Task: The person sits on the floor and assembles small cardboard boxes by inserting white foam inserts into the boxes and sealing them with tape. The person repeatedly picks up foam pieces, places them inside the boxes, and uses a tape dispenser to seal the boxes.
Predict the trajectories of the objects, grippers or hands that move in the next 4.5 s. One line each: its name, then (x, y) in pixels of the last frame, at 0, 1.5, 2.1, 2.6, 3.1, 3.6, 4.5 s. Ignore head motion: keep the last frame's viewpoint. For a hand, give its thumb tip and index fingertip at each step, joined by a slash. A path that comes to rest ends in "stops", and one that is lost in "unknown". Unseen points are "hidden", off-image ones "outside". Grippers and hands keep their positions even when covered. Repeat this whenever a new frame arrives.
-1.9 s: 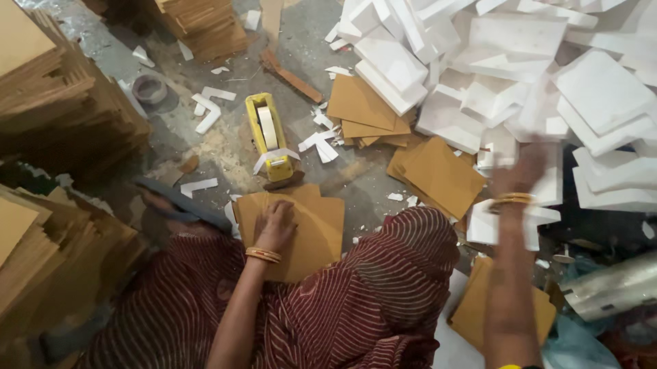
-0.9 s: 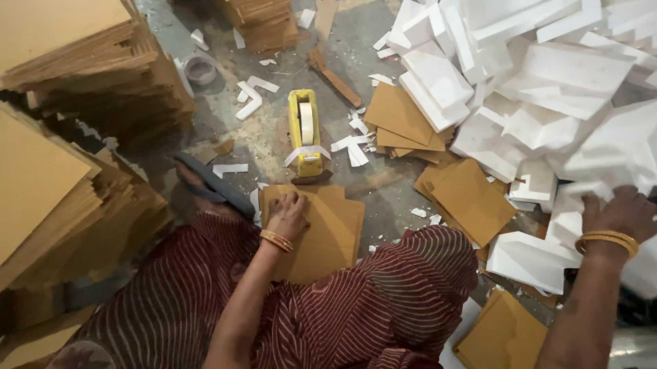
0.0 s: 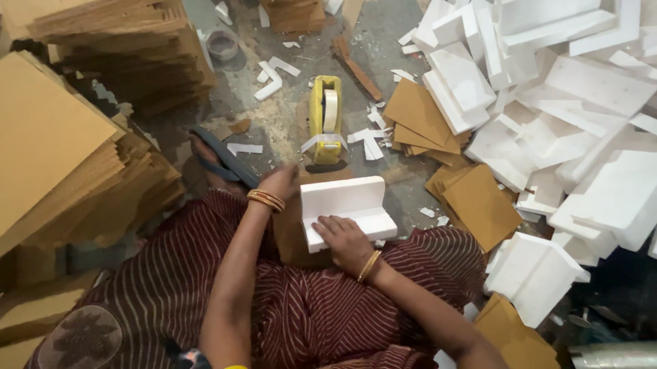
white L-shaped foam piece: (347, 208) (338, 204) (331, 207) (324, 212) (320, 211) (318, 208) (315, 204)
brown cardboard sheet: (292, 225) (277, 212) (329, 186) (328, 180) (329, 187) hidden hidden
left hand: (299, 182)/(297, 171) (324, 200)/(324, 185) (333, 203)/(323, 182) (310, 185)/(303, 188) (318, 206)/(304, 184) (323, 204)/(310, 189) (324, 202)/(314, 188)
right hand: (332, 243)/(316, 223) (349, 203)/(364, 172) (347, 202)/(355, 189) (343, 202)/(357, 181) (335, 201)/(352, 185) (377, 204)/(396, 196) (362, 157)/(358, 152)

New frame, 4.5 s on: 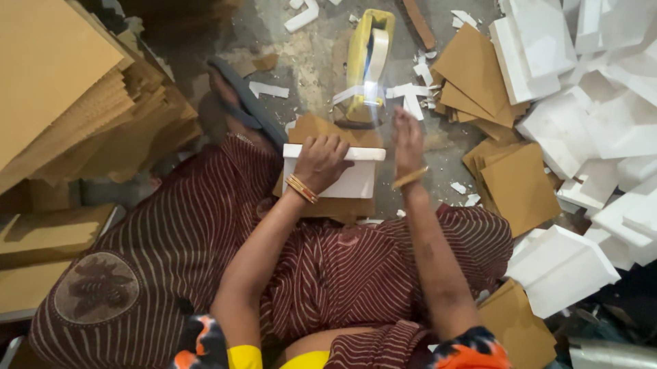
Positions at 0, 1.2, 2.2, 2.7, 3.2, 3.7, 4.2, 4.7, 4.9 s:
white L-shaped foam piece: (343, 169) (341, 169) (345, 170) (346, 170) (346, 171) (346, 170) (350, 147) stops
creased brown cardboard sheet: (519, 188) (519, 188) (524, 183) (523, 185) (529, 171) (524, 162) (364, 212) (336, 196) (333, 184)
right hand: (403, 121)/(397, 113) (368, 169)/(365, 168) (495, 206)/(533, 180) (502, 205)/(561, 172) (529, 200)/(529, 184) (515, 184)/(513, 172) (382, 227)/(368, 208) (346, 226)/(338, 191) (334, 201)/(335, 174)

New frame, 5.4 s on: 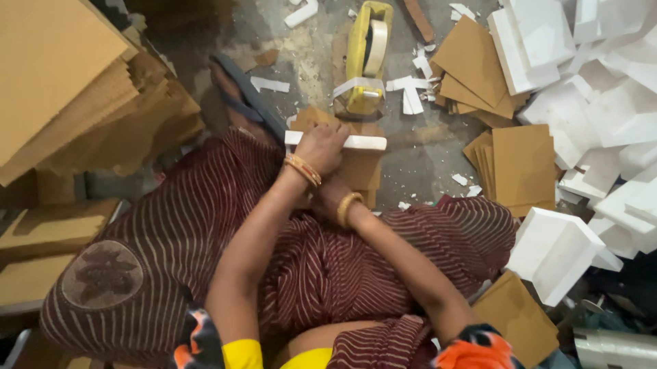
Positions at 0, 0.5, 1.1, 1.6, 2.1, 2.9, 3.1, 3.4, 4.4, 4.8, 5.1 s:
white L-shaped foam piece: (344, 141) (343, 141) (343, 142) (330, 136) (342, 137) (342, 140) (342, 140) (344, 142) (341, 149) (344, 150) (345, 152)
right hand: (312, 197)/(310, 181) (349, 170)/(374, 147) (383, 135)/(376, 131) (365, 145)/(364, 139) (362, 164)/(361, 150) (365, 170)/(369, 159) (364, 165)/(363, 159) (367, 157)/(379, 154) (358, 130)/(355, 129) (367, 139)/(362, 139) (365, 147)/(363, 139)

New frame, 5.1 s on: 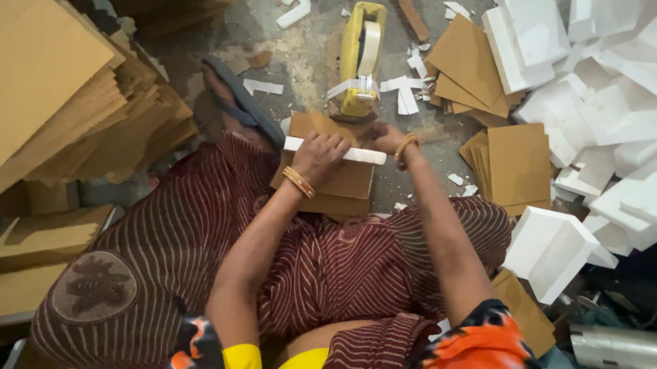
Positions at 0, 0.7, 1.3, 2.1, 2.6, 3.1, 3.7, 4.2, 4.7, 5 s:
white L-shaped foam piece: (344, 154) (344, 152) (339, 149) (356, 145) (352, 145) (351, 142) (351, 142) (356, 139) (356, 151) (355, 148)
creased brown cardboard sheet: (337, 179) (335, 180) (329, 177) (348, 173) (348, 172) (346, 170) (344, 170) (347, 167) (348, 177) (347, 175)
left hand: (342, 158)/(344, 149) (353, 164)/(355, 139) (296, 153)/(300, 136) (327, 155)/(315, 139) (338, 157)/(310, 137) (333, 156)/(308, 140) (312, 155)/(307, 137) (314, 151)/(314, 134) (314, 152)/(321, 143) (316, 155)/(321, 139)
right hand: (364, 148)/(362, 139) (362, 180)/(377, 139) (368, 164)/(371, 146) (382, 166)/(395, 135) (372, 169)/(392, 132) (376, 164)/(385, 136) (374, 159)/(385, 143) (384, 166)/(395, 142) (421, 141)/(413, 124) (371, 88)/(368, 95)

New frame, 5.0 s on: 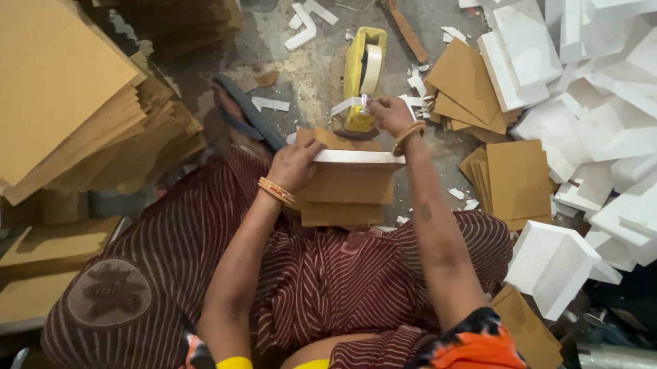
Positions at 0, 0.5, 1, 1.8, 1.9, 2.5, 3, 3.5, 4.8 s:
white L-shaped foam piece: (354, 158) (384, 152) (382, 154) (383, 151) (382, 157) (381, 166) (384, 122) (336, 144) (336, 142)
creased brown cardboard sheet: (347, 183) (376, 179) (375, 180) (373, 179) (370, 182) (371, 192) (379, 149) (333, 170) (333, 171)
left hand: (317, 165)/(322, 149) (347, 155)/(350, 142) (354, 162)/(350, 145) (340, 161)/(342, 146) (340, 159)/(342, 147) (339, 171)/(345, 153) (363, 161)/(347, 126) (333, 146)/(339, 129) (335, 147)/(339, 132)
right hand: (369, 101)/(366, 108) (355, 173)/(352, 169) (351, 173)/(348, 170) (361, 133)/(364, 139) (359, 137)/(362, 140) (370, 143)/(379, 138) (403, 154)/(411, 134) (370, 208)/(371, 194) (370, 157)/(376, 155)

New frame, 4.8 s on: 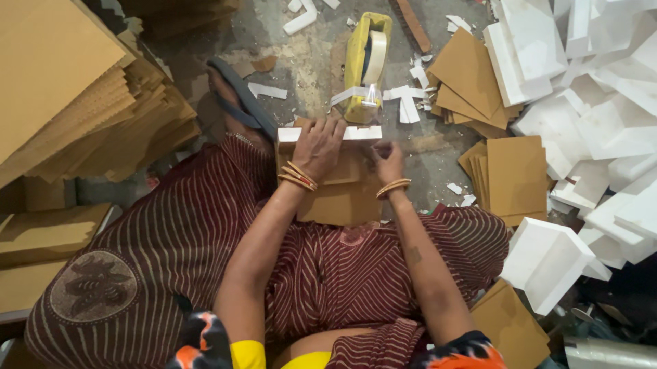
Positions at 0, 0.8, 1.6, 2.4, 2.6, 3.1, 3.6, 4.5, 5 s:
white L-shaped foam piece: (337, 134) (336, 144) (358, 154) (375, 150) (392, 150) (391, 152) (395, 150) (388, 163) (387, 156)
creased brown cardboard sheet: (333, 164) (331, 170) (345, 181) (365, 177) (382, 176) (385, 178) (379, 176) (378, 187) (379, 184)
left hand: (336, 140)/(341, 125) (334, 148)/(340, 135) (333, 151)/(340, 138) (337, 157)/(346, 133) (347, 151)/(355, 131) (349, 160)/(355, 136) (354, 157)/(357, 136) (353, 163)/(349, 147) (345, 160)/(344, 146)
right hand: (371, 151)/(376, 149) (363, 129)/(357, 132) (388, 175)/(386, 152) (379, 124)/(376, 122) (356, 168)/(353, 163) (356, 168)/(353, 165) (384, 155)/(385, 152) (363, 148)/(369, 147) (369, 144)/(377, 129)

